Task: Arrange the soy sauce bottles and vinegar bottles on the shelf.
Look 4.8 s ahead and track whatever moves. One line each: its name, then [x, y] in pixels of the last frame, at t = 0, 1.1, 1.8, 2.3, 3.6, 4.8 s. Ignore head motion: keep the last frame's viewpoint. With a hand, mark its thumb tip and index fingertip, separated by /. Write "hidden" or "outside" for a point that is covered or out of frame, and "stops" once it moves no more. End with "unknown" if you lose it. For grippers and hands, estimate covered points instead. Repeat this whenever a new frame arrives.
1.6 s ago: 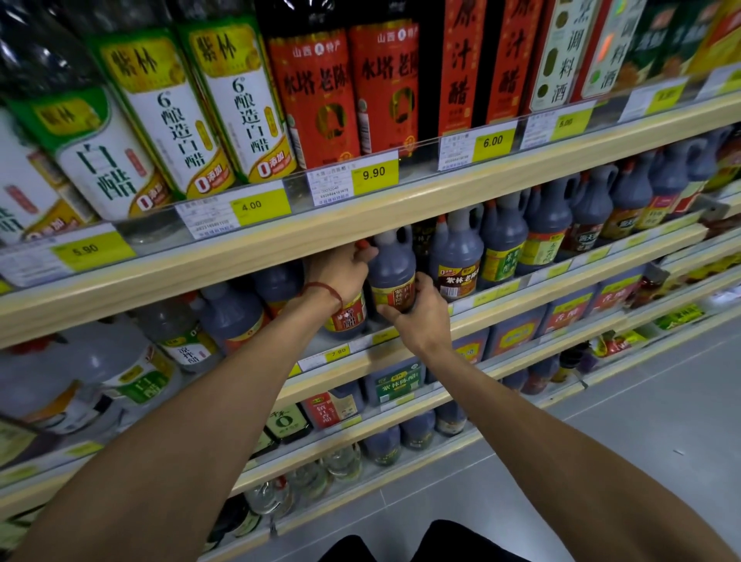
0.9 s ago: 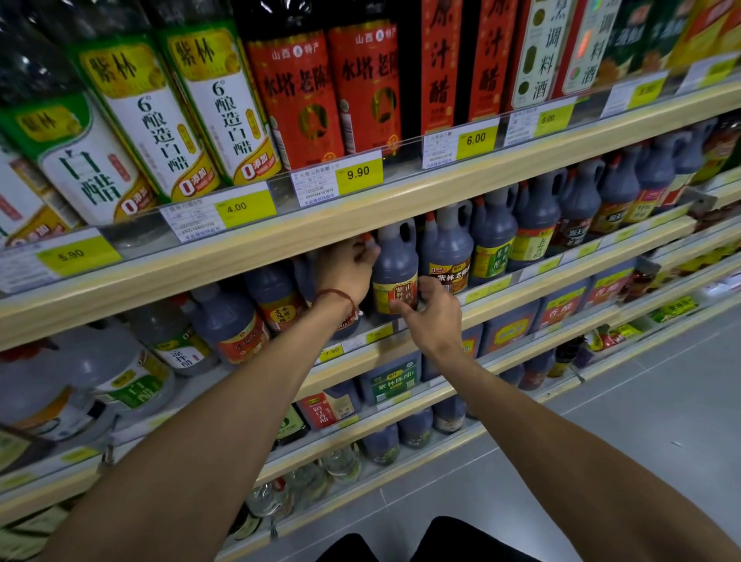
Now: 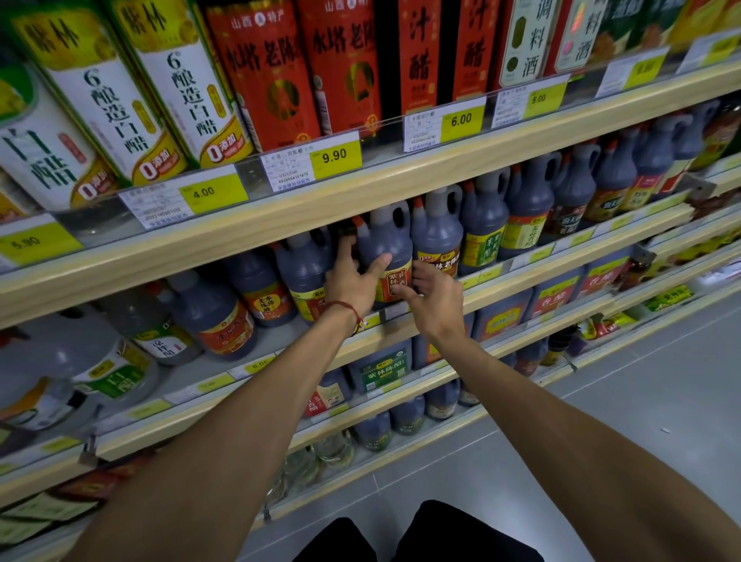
dark vinegar jug with yellow and maroon label: [308, 275] [308, 275] [308, 278] [323, 275] [334, 275] [331, 273]
left hand: [388, 254]/[363, 241] [394, 258]/[366, 239] [314, 293]/[290, 278] [313, 283]/[301, 274] [308, 249]/[315, 253] [236, 327]/[235, 300]
right hand: [395, 289]/[407, 268] [402, 287]/[417, 271] [327, 316]/[338, 267] [315, 309]/[348, 269] [338, 302]/[362, 270] [256, 318]/[292, 276]

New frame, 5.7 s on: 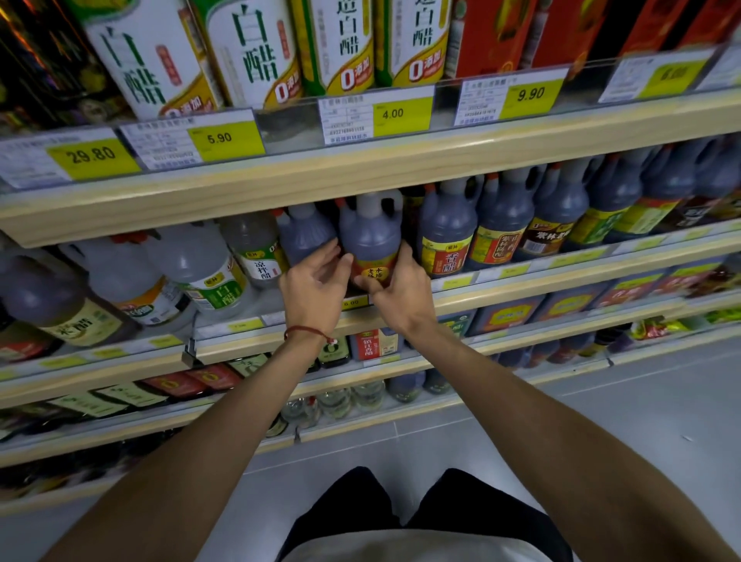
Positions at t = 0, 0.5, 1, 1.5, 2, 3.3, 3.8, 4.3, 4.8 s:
dark vinegar jug with orange label and yellow circle: [372, 240] [377, 239] [387, 235] stops
ribbed dark vinegar jug with red label: [306, 236] [306, 236] [306, 236] [306, 236] [310, 235] [328, 242] stops
clear vinegar jug with yellow cap: [255, 248] [255, 248] [255, 248] [255, 248] [255, 248] [255, 248] [255, 248] [246, 230] [245, 233]
left hand: [347, 259]/[336, 243] [370, 234]/[341, 214] [383, 234]/[347, 215] [369, 260]/[357, 235] [287, 242]/[271, 218] [298, 232]/[293, 212] [252, 277]/[255, 251] [233, 276]/[225, 241] [222, 275]/[217, 250]
right hand: [355, 275]/[392, 250] [376, 282]/[404, 247] [392, 279]/[413, 246] [390, 284]/[405, 267] [299, 291]/[332, 243] [309, 288]/[351, 260] [283, 304]/[291, 283] [241, 272]/[280, 238] [238, 268]/[280, 242]

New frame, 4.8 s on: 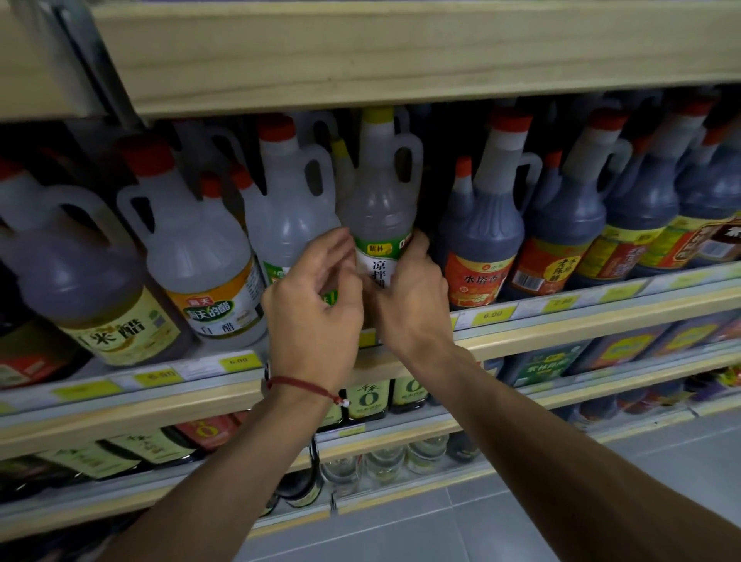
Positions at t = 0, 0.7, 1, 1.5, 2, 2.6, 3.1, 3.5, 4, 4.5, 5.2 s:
clear vinegar jug with yellow cap: [379, 211] [392, 224] [398, 231] stops
clear vinegar jug with red cap and green label: [293, 220] [293, 220] [293, 220] [293, 220] [293, 220] [299, 232] [298, 237] [305, 238] [317, 239] stops
left hand: [347, 266]/[343, 230] [364, 219]/[341, 182] [367, 191]/[349, 193] [366, 172]/[359, 194] [366, 207]/[363, 193] [243, 183]/[243, 178] [238, 187]/[256, 161] [240, 194]/[267, 174] [256, 189]/[272, 168] [261, 204]/[263, 154] [144, 221]/[134, 155]
right hand: [350, 265]/[402, 234] [365, 301]/[410, 256] [372, 299]/[423, 241] [386, 296]/[435, 238] [401, 297]/[440, 247] [295, 315]/[329, 254] [274, 293]/[336, 265] [267, 299]/[341, 275] [275, 298]/[352, 269] [289, 309]/[344, 280] [190, 324]/[241, 248]

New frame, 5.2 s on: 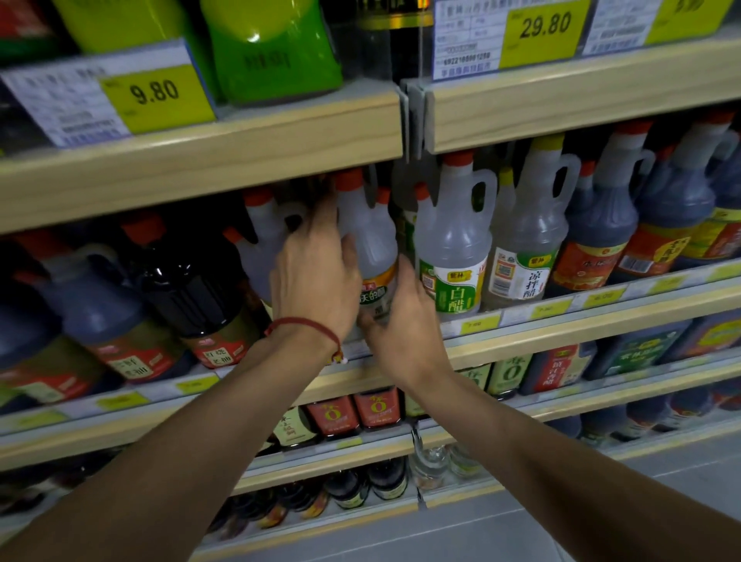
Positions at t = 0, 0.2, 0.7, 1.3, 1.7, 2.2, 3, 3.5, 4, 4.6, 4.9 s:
rice vinegar jug with pale yellow label: [272, 255] [272, 255] [272, 255] [272, 255] [272, 255] [288, 268] [296, 270] [297, 268] [296, 279] stops
left hand: [344, 232]/[335, 184] [332, 230]/[331, 169] [333, 259]/[339, 185] [366, 262]/[338, 192] [317, 281]/[320, 234] [281, 277]/[255, 249] [276, 280]/[273, 262] [283, 283]/[278, 268] [250, 398]/[228, 359] outside outside
right hand: [355, 313]/[390, 251] [340, 304]/[390, 251] [349, 311]/[393, 261] [372, 312]/[409, 264] [363, 323]/[383, 299] [306, 334]/[322, 277] [323, 324]/[338, 288] [328, 338]/[332, 298] [300, 399]/[297, 359] outside/[85, 483] outside

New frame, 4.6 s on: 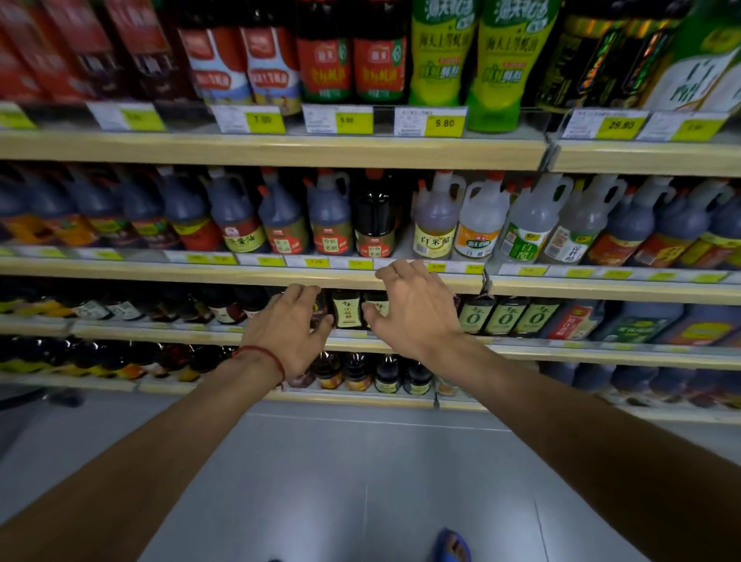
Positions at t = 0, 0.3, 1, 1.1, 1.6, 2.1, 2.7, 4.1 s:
soy sauce jug with olive and red label: [282, 216] [282, 216] [282, 216] [282, 216] [287, 210] stops
soy sauce jug with gold cap: [235, 213] [235, 213] [235, 213] [235, 213] [235, 213] [235, 213] [235, 213] [246, 203]
left hand: [331, 311]/[317, 283] [248, 308]/[244, 280] [247, 234]/[244, 213] [255, 228]/[251, 205] [273, 228]/[267, 194] [280, 235]/[270, 194] [279, 236]/[270, 197] [241, 226]/[218, 187]
right hand: [365, 301]/[383, 273] [286, 306]/[317, 281] [280, 258]/[301, 242] [285, 256]/[305, 240] [278, 246]/[301, 229] [286, 239]/[305, 224] [293, 243]/[302, 231] [239, 233]/[260, 223]

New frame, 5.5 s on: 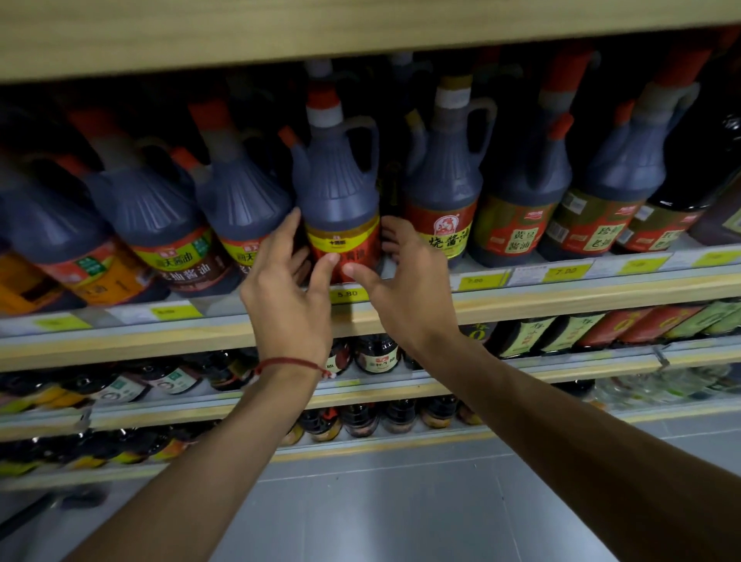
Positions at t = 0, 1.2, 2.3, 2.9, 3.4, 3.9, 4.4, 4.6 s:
dark soy sauce jug with lime and brown label: [156, 218] [156, 218] [156, 218] [156, 218] [151, 211] [176, 199] [162, 204] [153, 201]
left hand: [331, 250]/[295, 208] [271, 275]/[226, 229] [259, 249]/[216, 204] [262, 260]/[220, 204] [140, 267]/[98, 218] [170, 257]/[121, 207] [121, 281]/[97, 236] [61, 284]/[6, 241]
right hand: [343, 265]/[378, 218] [316, 277]/[326, 239] [286, 262]/[305, 229] [297, 264]/[302, 221] [210, 277]/[222, 233] [198, 271]/[216, 230] [200, 280]/[200, 258] [147, 289]/[150, 258]

